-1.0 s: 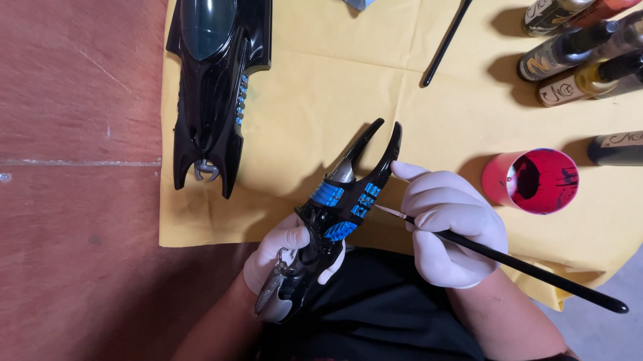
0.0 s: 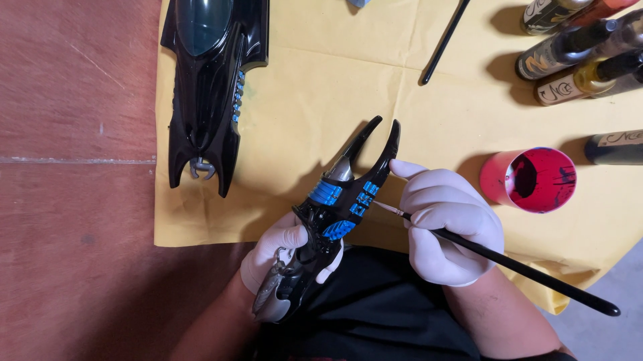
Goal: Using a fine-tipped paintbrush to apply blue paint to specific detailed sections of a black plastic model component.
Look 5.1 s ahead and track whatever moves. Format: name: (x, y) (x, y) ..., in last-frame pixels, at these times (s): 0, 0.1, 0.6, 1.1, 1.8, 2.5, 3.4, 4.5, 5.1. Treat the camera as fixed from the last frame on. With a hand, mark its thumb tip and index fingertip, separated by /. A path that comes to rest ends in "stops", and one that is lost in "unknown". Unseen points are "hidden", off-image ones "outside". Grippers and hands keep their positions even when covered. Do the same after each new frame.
fine-tipped paintbrush with long black handle: (495, 257) (496, 258) (495, 268) (480, 278) (479, 278) (479, 278) (493, 266) stops
right hand: (417, 220)/(418, 226) (416, 222)/(421, 222) (410, 228)/(418, 227) (410, 237)/(413, 230) (410, 237)/(413, 230) (410, 238)/(412, 231) (419, 226)/(423, 223) (413, 226)/(420, 223) (413, 222)/(418, 222)

